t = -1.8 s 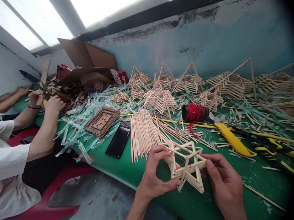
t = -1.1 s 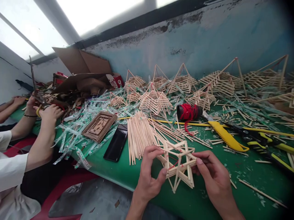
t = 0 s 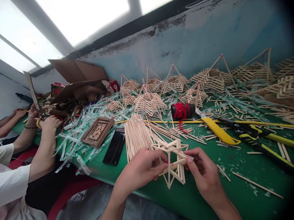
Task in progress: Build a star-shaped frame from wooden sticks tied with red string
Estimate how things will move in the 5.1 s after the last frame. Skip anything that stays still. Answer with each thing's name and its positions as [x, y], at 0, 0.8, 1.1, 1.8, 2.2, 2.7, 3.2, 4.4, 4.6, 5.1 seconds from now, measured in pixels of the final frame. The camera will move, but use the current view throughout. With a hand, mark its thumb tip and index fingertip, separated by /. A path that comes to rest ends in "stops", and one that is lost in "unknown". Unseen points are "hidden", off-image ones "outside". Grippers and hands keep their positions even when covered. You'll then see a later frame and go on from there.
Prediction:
left hand: [167, 163]/[169, 169] [163, 163]/[165, 165] [160, 160]/[163, 165] [163, 145]/[163, 151] [163, 147]/[163, 152] [163, 148]/[162, 152] [161, 148]/[161, 152] [154, 152]/[158, 156] [154, 152]/[160, 155] [153, 151]/[156, 155]
right hand: [187, 155]/[184, 156] [187, 156]/[184, 157] [187, 156]/[184, 157] [187, 155]/[184, 157] [191, 157]/[185, 156] [177, 160]/[173, 143] [183, 161]/[184, 156] [179, 155]/[179, 159] [178, 156]/[178, 160] [180, 154]/[181, 159]

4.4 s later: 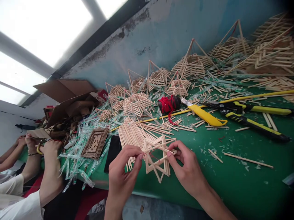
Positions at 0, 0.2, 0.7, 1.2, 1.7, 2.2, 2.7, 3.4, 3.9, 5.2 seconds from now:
star-shaped wooden stick frame: [157, 156] [157, 156] [159, 156] [160, 154] [160, 152] [161, 152] [162, 150] [164, 149] stops
left hand: [141, 154]/[144, 157] [141, 153]/[144, 156] [140, 152]/[143, 156] [147, 138]/[151, 142] [148, 140]/[148, 145] [145, 141]/[147, 147] [148, 141]/[148, 144] [150, 138]/[152, 141] [149, 138]/[151, 141] [154, 137]/[158, 139]
right hand: [167, 150]/[169, 154] [166, 151]/[168, 155] [168, 149]/[171, 154] [170, 147]/[173, 151] [170, 145]/[173, 148] [170, 145]/[173, 148] [172, 144]/[175, 147] [172, 143]/[177, 146] [172, 142]/[177, 146] [172, 145]/[176, 148]

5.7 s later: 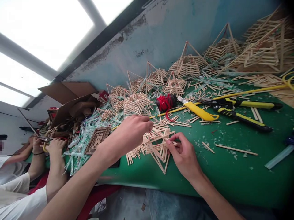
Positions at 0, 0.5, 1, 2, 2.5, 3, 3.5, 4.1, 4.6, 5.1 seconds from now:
star-shaped wooden stick frame: [160, 146] [161, 146] [156, 145] [157, 143] [157, 143] [157, 143] [157, 144] [161, 154] [162, 155] [163, 158]
left hand: [142, 128]/[148, 133] [144, 130]/[148, 137] [144, 134]/[147, 142] [143, 134]/[147, 140] [144, 138]/[146, 142] [141, 139]/[143, 145] [136, 147]/[144, 146] [142, 142]/[146, 146] [142, 151]/[148, 143] [147, 162]/[148, 144]
right hand: [168, 140]/[171, 143] [170, 147]/[173, 134] [156, 151]/[156, 138] [157, 152]/[158, 137] [156, 150]/[158, 137] [156, 150]/[157, 137] [155, 150]/[156, 137] [164, 145]/[168, 142] [166, 144]/[171, 146] [167, 145]/[172, 149]

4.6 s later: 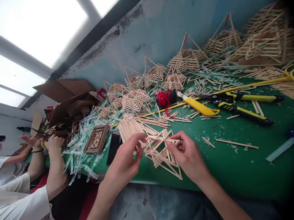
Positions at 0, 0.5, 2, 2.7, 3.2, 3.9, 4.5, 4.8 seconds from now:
star-shaped wooden stick frame: [162, 152] [163, 154] [162, 157] [161, 157] [161, 156] [160, 154] [158, 155] [157, 156]
left hand: [142, 147]/[148, 139] [147, 159]/[147, 140] [158, 175]/[146, 153] [161, 174]/[144, 152] [162, 177]/[145, 152] [161, 172]/[142, 146] [133, 154]/[137, 143] [147, 141]/[153, 145]
right hand: [166, 140]/[172, 142] [167, 140]/[172, 145] [165, 156]/[174, 160] [164, 161]/[175, 168] [165, 164]/[178, 176] [164, 162]/[177, 173] stops

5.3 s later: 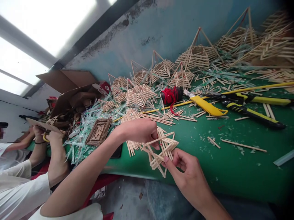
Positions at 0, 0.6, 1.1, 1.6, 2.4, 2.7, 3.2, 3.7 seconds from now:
star-shaped wooden stick frame: [161, 151] [161, 149] [160, 148] [160, 147] [159, 146] [157, 149] [160, 141] [167, 138]
left hand: [158, 147]/[155, 149] [157, 132]/[165, 125] [153, 128]/[153, 133] [148, 134]/[146, 140] [141, 141]/[144, 144] [140, 142]/[144, 147] [150, 133]/[152, 136] [153, 134]/[155, 136]
right hand: [165, 156]/[178, 169] [166, 153]/[178, 166] [164, 153]/[177, 166] [165, 151]/[176, 166] [152, 149]/[151, 143] [153, 148]/[150, 143] [155, 138]/[154, 136] [192, 132]/[190, 128]

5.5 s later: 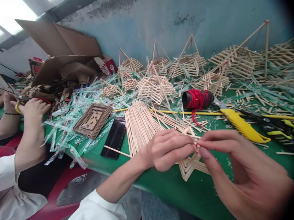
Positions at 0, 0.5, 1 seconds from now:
star-shaped wooden stick frame: [193, 156] [192, 165] [192, 162]
single wooden stick: [120, 152] [112, 120] [107, 100]
left hand: [189, 154]/[198, 155] [192, 155]/[198, 154] [197, 152]/[195, 152]

